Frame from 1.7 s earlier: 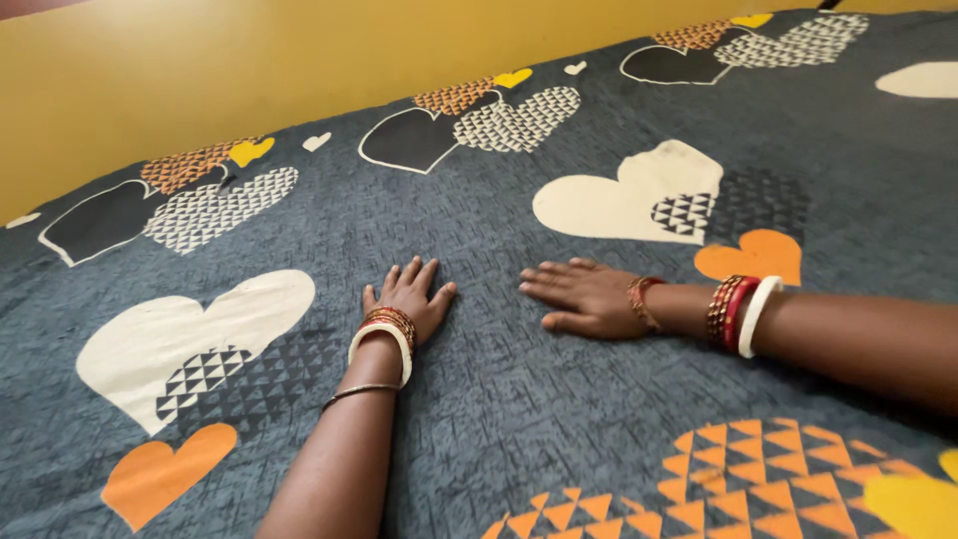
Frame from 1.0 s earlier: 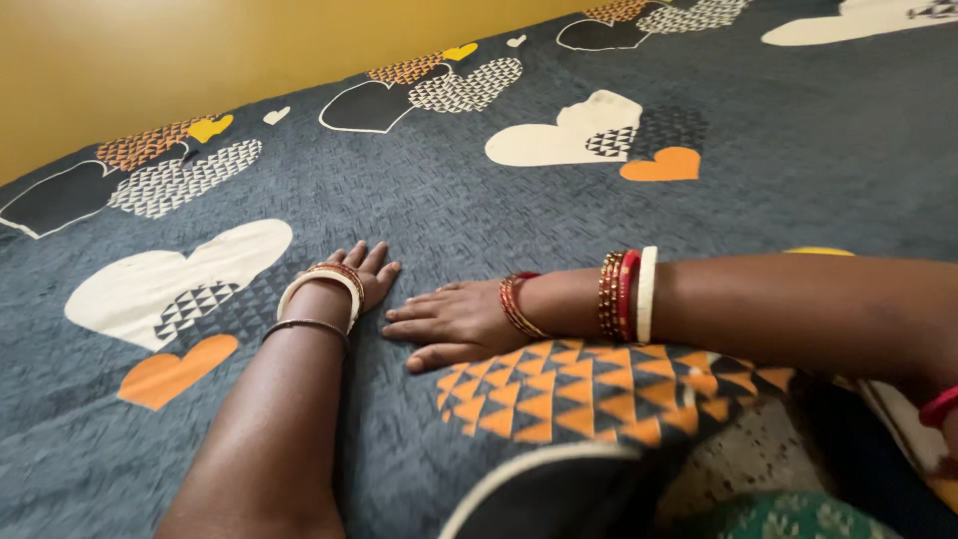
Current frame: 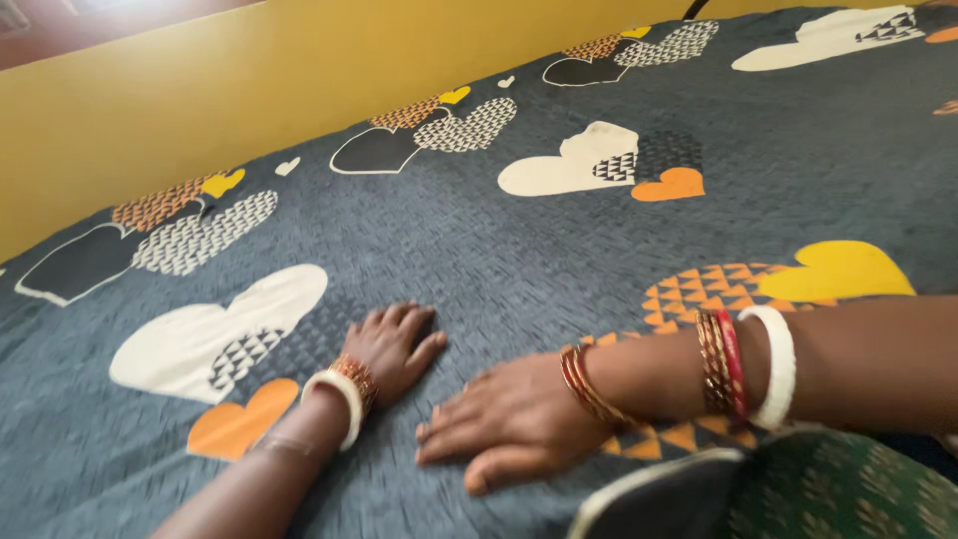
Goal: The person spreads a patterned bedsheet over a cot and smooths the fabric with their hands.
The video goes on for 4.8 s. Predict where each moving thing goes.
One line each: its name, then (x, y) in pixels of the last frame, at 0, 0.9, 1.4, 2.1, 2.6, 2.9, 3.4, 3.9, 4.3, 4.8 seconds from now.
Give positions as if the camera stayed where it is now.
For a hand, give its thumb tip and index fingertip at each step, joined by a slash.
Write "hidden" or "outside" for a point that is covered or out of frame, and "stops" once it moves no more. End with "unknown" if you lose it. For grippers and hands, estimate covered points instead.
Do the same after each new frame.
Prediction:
blue heart-patterned bedsheet: (446, 232) (438, 244) (443, 233) (466, 282) (458, 292) (463, 301) (432, 337) (421, 344) (413, 339) (400, 322)
left hand: (441, 340)/(428, 312) (431, 340)/(436, 315) (444, 355)/(453, 321) outside/(530, 418) outside/(463, 478) outside/(380, 516) outside outside outside outside
right hand: (480, 489)/(428, 462) (609, 333)/(600, 316) (694, 322)/(668, 290) outside/(566, 428) outside/(499, 458) outside/(424, 496) outside outside outside outside

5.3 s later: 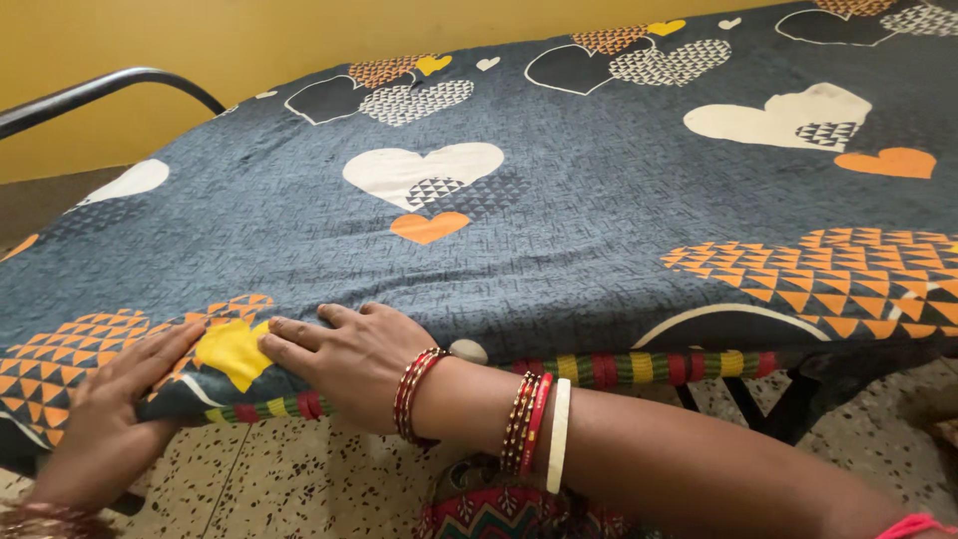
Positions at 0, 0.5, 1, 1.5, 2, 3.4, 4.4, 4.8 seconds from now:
blue heart-patterned bedsheet: (606, 153) (605, 150) (608, 153) (614, 151) (634, 143) (631, 138) (620, 148) (609, 142)
left hand: (197, 408)/(192, 331) (146, 385)/(127, 354) (141, 384)/(121, 348) (249, 338)/(255, 297) (508, 307)/(508, 279) (646, 238)/(642, 214) (525, 209)/(522, 195) (502, 219)/(486, 196)
right hand: (331, 390)/(262, 337) (315, 381)/(245, 335) (299, 350)/(238, 317) (317, 411)/(299, 397) (511, 362)/(530, 289) outside (552, 254)/(536, 242) (618, 206)/(615, 180)

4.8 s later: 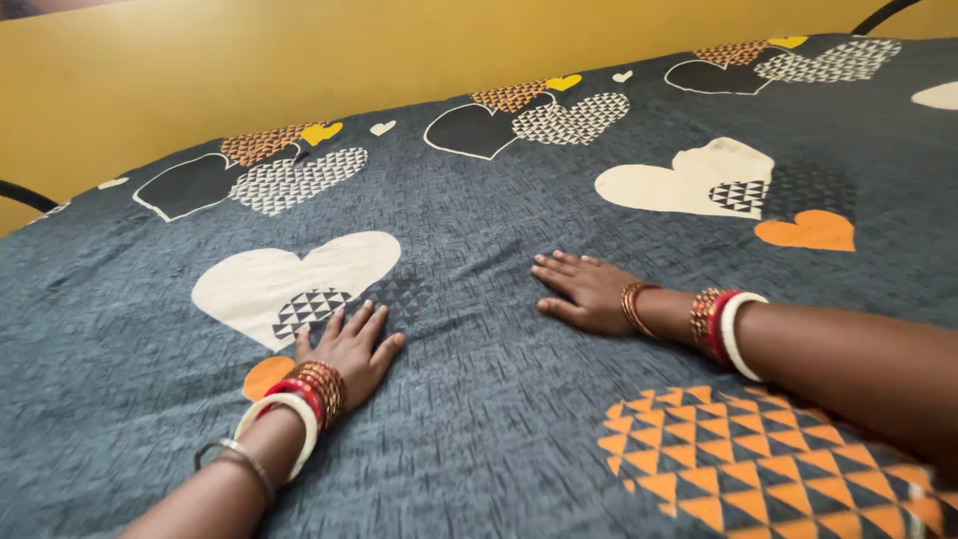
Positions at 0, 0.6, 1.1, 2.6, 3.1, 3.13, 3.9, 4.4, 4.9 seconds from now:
blue heart-patterned bedsheet: (521, 232) (526, 243) (519, 244) (510, 255) (523, 254) stops
left hand: (401, 342)/(381, 308) (463, 416)/(457, 372) (342, 377)/(336, 341) (320, 407)/(317, 362) (340, 308)/(340, 284) (324, 308)/(322, 285) (273, 309)/(254, 293) (309, 309)/(308, 308) (302, 305)/(307, 303)
right hand: (543, 309)/(536, 272) (507, 457)/(462, 416) (525, 354)/(505, 327) (400, 301)/(413, 271) (399, 305)/(411, 275) (399, 305)/(411, 275) (325, 306)/(336, 279) (348, 292)/(358, 286) (346, 288)/(351, 287)

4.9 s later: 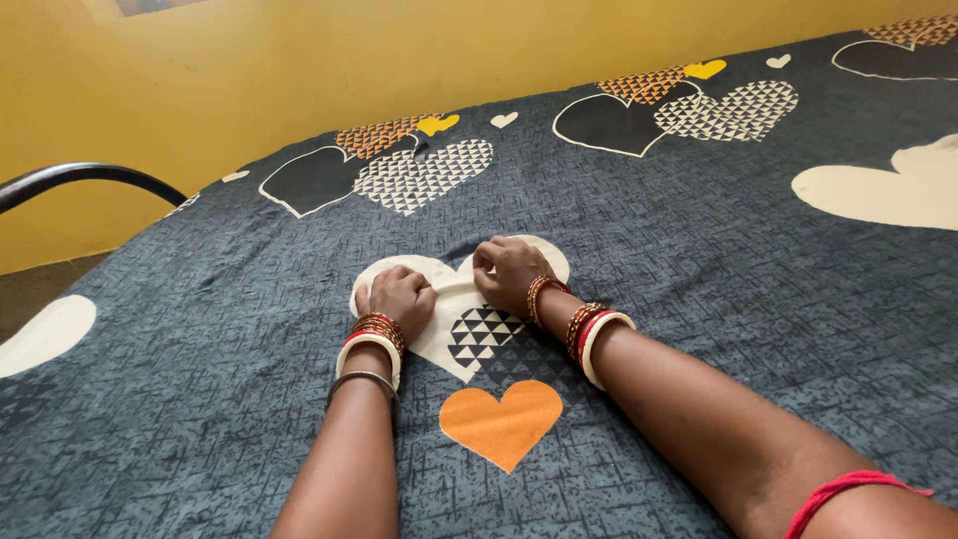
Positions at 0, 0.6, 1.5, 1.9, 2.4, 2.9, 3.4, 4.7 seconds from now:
blue heart-patterned bedsheet: (681, 243) (682, 243) (683, 245) (681, 241) (683, 241) (665, 235) (676, 228) (728, 234)
left hand: (427, 289)/(428, 286) (458, 307)/(453, 301) (411, 271)/(401, 267) (397, 251)/(409, 270) (422, 272)/(409, 262) (644, 355)/(628, 306) (801, 433)/(772, 370) outside
right hand: (477, 273)/(481, 273) (487, 272)/(484, 278) (482, 298)/(474, 264) (438, 452)/(390, 433) (462, 454)/(420, 418) (769, 313)/(776, 273) (781, 306)/(775, 268) outside

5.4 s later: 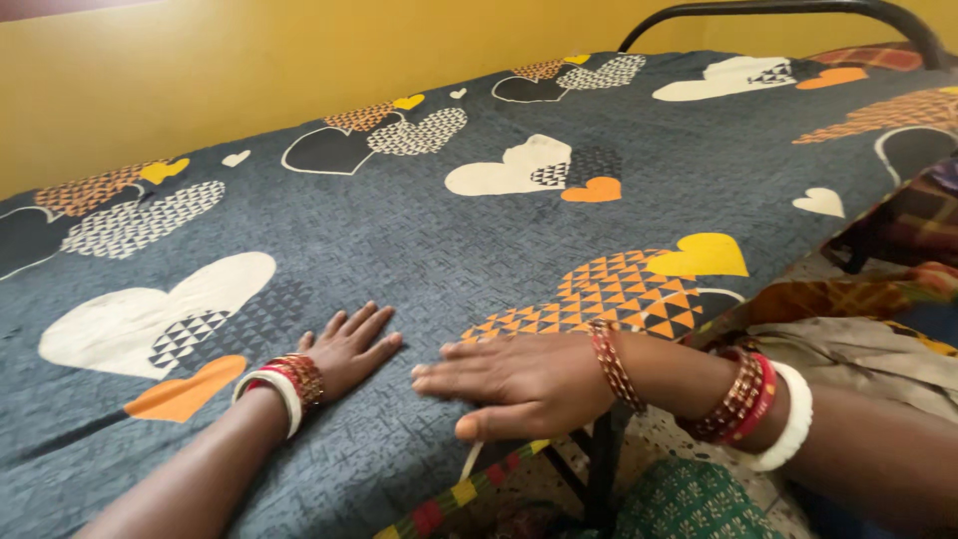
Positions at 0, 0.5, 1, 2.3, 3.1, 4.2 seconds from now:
blue heart-patterned bedsheet: (397, 229) (381, 238) (379, 229) (380, 243) stops
left hand: (392, 363)/(404, 335) (442, 387)/(466, 351) (304, 294)/(321, 291) (151, 468)/(143, 462) (222, 505)/(226, 495) (306, 346)/(310, 322)
right hand: (463, 427)/(421, 382) (324, 311)/(329, 308) (315, 443)/(279, 421) (340, 377)/(332, 352) (343, 376)/(334, 353) (313, 390)/(295, 378)

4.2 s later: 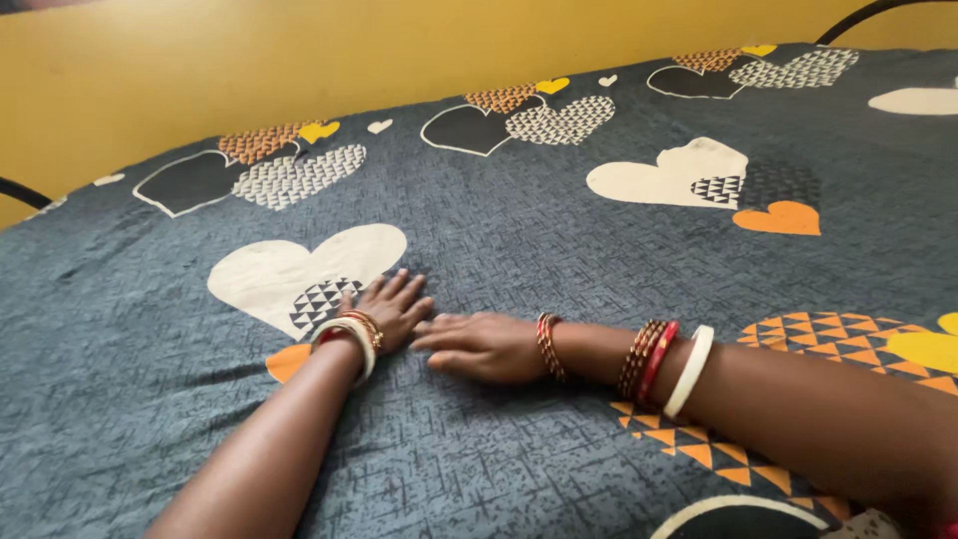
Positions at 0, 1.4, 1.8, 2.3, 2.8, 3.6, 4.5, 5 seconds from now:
left hand: (427, 318)/(432, 294) (382, 315)/(372, 287) (383, 312)/(374, 287) (334, 301)/(304, 277) (439, 326)/(431, 290) (337, 304)/(299, 286) stops
right hand: (438, 369)/(418, 350) (473, 265)/(482, 238) (462, 283)/(466, 251) (379, 367)/(365, 335) (450, 264)/(453, 259) (408, 265)/(413, 259) (433, 248)/(442, 224) (400, 317)/(404, 286)

